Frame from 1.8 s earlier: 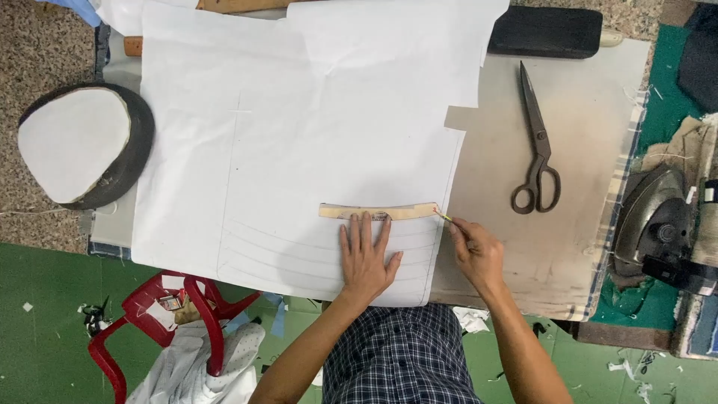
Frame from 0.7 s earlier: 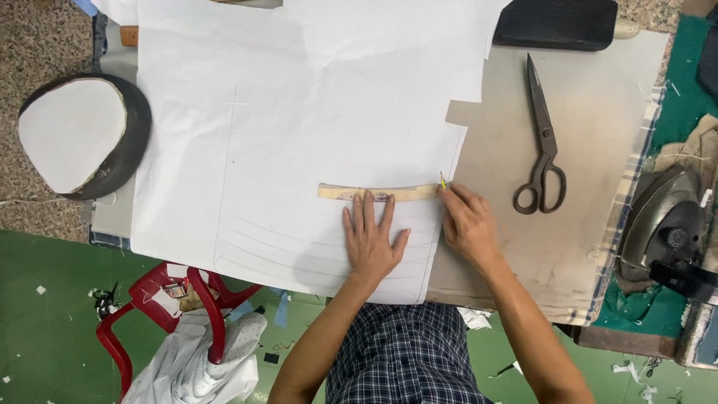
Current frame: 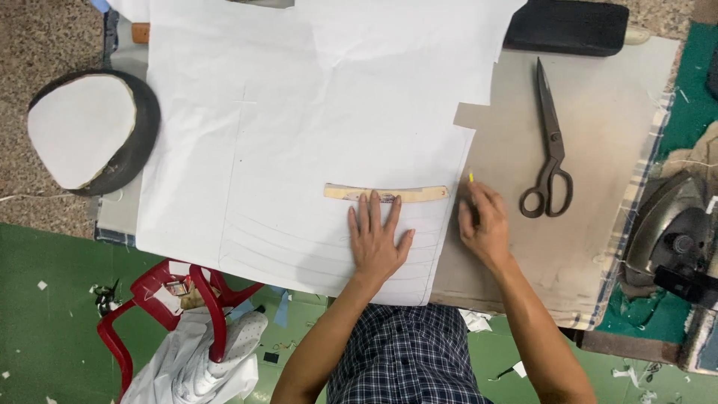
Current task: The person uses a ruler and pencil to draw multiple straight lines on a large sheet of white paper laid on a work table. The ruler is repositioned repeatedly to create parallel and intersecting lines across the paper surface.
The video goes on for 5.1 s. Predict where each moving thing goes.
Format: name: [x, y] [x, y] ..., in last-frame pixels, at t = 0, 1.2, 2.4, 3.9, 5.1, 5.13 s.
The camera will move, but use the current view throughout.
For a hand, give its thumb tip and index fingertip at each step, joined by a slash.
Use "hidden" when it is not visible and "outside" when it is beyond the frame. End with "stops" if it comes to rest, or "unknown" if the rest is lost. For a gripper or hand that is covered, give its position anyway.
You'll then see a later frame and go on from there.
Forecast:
yellow pencil: [471, 180] [336, 180] [455, 187] [342, 214] [490, 197] [492, 197]
left hand: [412, 232]/[398, 199] [404, 230]/[397, 206] [401, 226]/[404, 198] [358, 192]/[405, 196] [377, 224]/[408, 203] [382, 226]/[407, 205]
right hand: [465, 203]/[469, 183] [344, 183]/[341, 182] [471, 194]/[461, 196] [338, 211]/[337, 215] [493, 205]/[495, 193] [495, 206]/[498, 193]

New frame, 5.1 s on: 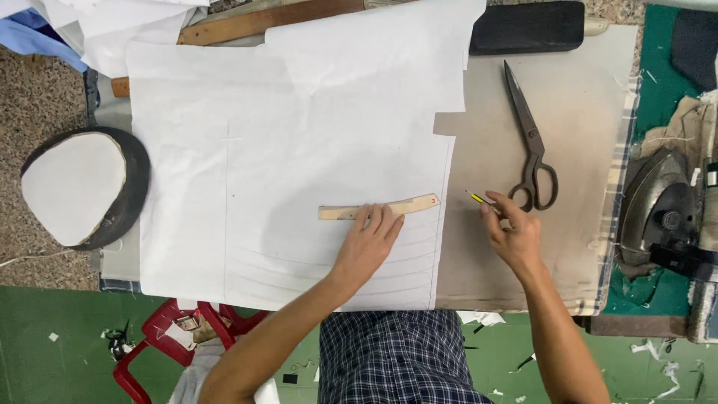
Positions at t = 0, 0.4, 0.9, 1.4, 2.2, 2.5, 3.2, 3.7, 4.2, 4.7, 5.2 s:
curved beige ruler template: [379, 209] [380, 209] [382, 197] [383, 194] [379, 234] stops
yellow pencil: [481, 201] [477, 211] [475, 201] [452, 220] [396, 278] [405, 285] [471, 194] [442, 221] [443, 220] [460, 201] [338, 219]
large white paper sheet: [297, 166] [297, 166] [297, 166] [297, 166] [306, 188] [304, 192] [307, 181] stops
left hand: [379, 242]/[401, 219] [418, 245]/[402, 212] [429, 231]/[406, 197] [407, 242]/[388, 206] [240, 263]/[215, 239] [235, 266]/[214, 243] [420, 262]/[400, 230] [421, 262]/[399, 231] [416, 265]/[390, 233] [411, 263]/[390, 233] [403, 264]/[388, 238]
right hand: [485, 209]/[487, 196] [482, 218]/[481, 211] [480, 214]/[477, 208] [453, 224]/[455, 217] [397, 281]/[402, 275] [406, 288]/[409, 283] [467, 209]/[466, 194] [446, 239]/[435, 227] [449, 237]/[439, 227] [461, 204]/[461, 196] [345, 218]/[341, 215]

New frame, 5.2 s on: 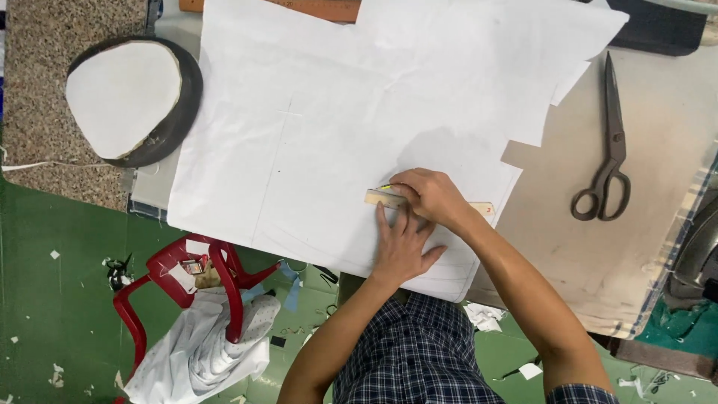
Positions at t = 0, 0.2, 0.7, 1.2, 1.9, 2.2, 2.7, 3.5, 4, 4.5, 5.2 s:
curved beige ruler template: [429, 206] [425, 206] [433, 207] [425, 206] [420, 204] [436, 207] [443, 208] [457, 213] [450, 211] [462, 207] [455, 219]
yellow pencil: [389, 186] [423, 173] [485, 200] [420, 193] [423, 200] [560, 210] [501, 210] [460, 244] [380, 221] [436, 216] [504, 256]
left hand: [446, 246]/[435, 217] [444, 244]/[435, 211] [444, 242]/[440, 209] [443, 245]/[438, 213] [441, 245]/[440, 215] [442, 243]/[445, 211] [438, 242]/[447, 214] [406, 206]/[443, 208] [400, 199]/[448, 212] [404, 199]/[454, 211] [407, 206]/[454, 211]
right hand: [397, 186]/[393, 182] [429, 181]/[427, 173] [482, 216]/[482, 209] [427, 200]/[423, 192] [431, 205]/[432, 212] [601, 224]/[564, 212] [519, 220]/[507, 219] [469, 255]/[463, 251] [380, 220]/[378, 219] [440, 227]/[438, 225] [506, 269]/[507, 256]

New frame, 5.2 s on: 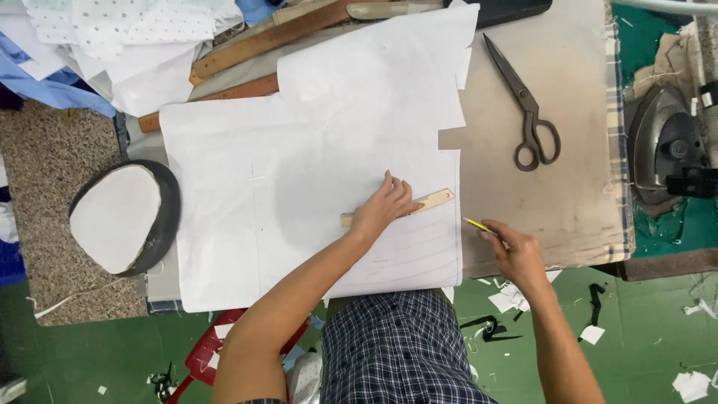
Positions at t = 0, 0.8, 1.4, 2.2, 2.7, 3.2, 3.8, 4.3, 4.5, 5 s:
curved beige ruler template: [404, 209] [374, 214] [374, 214] [374, 214] [374, 214] [374, 214] [394, 193] [397, 195] stops
yellow pencil: [479, 226] [430, 234] [373, 244] [376, 210] [389, 214] [458, 246] [479, 191] [462, 193] [456, 196] [464, 196]
left hand: [380, 215]/[420, 204] [312, 224]/[298, 197] [310, 217]/[296, 192] [308, 217]/[296, 193] [307, 217]/[296, 192] [321, 242]/[306, 217] [414, 227]/[388, 200] stops
right hand: [485, 237]/[482, 225] [432, 236]/[432, 220] [380, 255]/[373, 246] [382, 221]/[379, 210] [393, 227]/[391, 216] [451, 253]/[455, 247] [472, 208]/[471, 183] [466, 205]/[454, 185] [459, 208]/[447, 191] [469, 205]/[457, 189]

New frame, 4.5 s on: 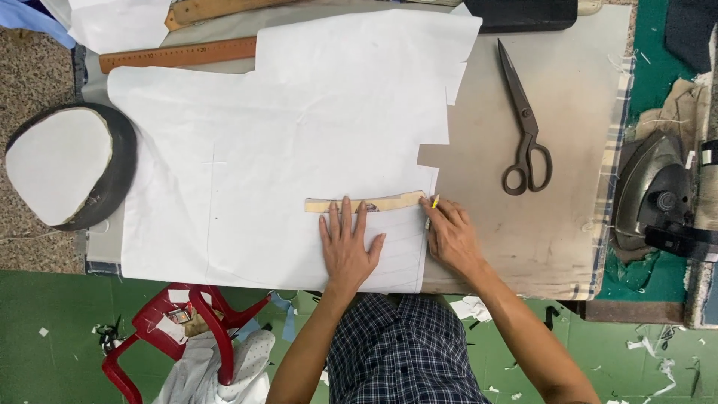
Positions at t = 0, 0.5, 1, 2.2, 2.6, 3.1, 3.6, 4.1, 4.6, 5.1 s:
curved beige ruler template: [366, 204] [369, 206] [358, 211] [366, 204] [362, 205] [353, 205] [341, 204] [344, 201] [350, 201] [364, 205]
yellow pencil: [433, 209] [441, 210] [436, 211] [440, 209] [437, 208] [438, 208] [320, 197] [319, 198] [481, 183] [347, 232]
left hand: [385, 234]/[364, 203] [385, 236]/[362, 206] [385, 239]/[362, 208] [386, 238]/[363, 208] [385, 238]/[363, 208] [383, 237]/[361, 208] [379, 237]/[364, 217] [380, 236]/[368, 210] [373, 233]/[370, 204] [334, 205]/[373, 202]
right hand: [433, 222]/[424, 202] [445, 220]/[434, 202] [443, 223]/[426, 206] [444, 223]/[433, 203] [442, 222]/[427, 204] [435, 224]/[426, 200] [324, 195]/[321, 193] [324, 200]/[326, 201] [520, 188]/[484, 184] [354, 239]/[347, 231]

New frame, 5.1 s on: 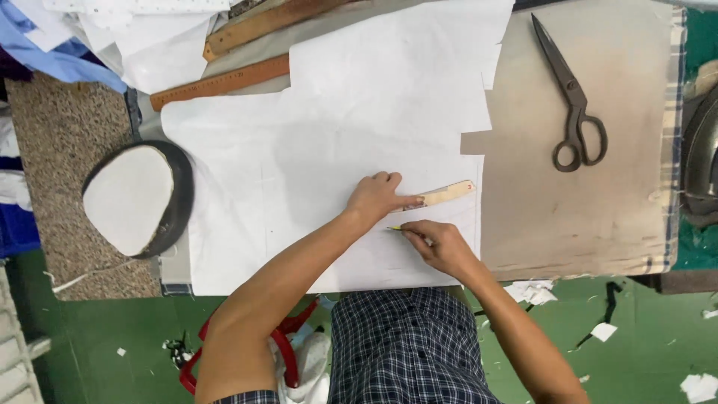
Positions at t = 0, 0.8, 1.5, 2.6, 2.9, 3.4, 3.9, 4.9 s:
curved beige ruler template: [420, 201] [422, 201] [418, 200] [415, 202] [416, 202] [417, 186] stops
yellow pencil: [399, 229] [480, 191] [479, 184] [482, 187] [530, 182] [526, 177] [522, 168] [499, 168]
left hand: [381, 205]/[420, 196] [387, 205]/[431, 196] [383, 204]/[432, 193] [475, 219]/[472, 188] [476, 224]/[464, 196] [466, 213]/[443, 181] [450, 221]/[429, 186] [449, 216]/[428, 186]
right hand: [407, 235]/[400, 228] [492, 198]/[487, 192] [497, 193]/[487, 191] [498, 197]/[493, 198] [547, 188]/[538, 189] [531, 191]/[522, 186] [513, 188]/[515, 167] [498, 189]/[494, 168]

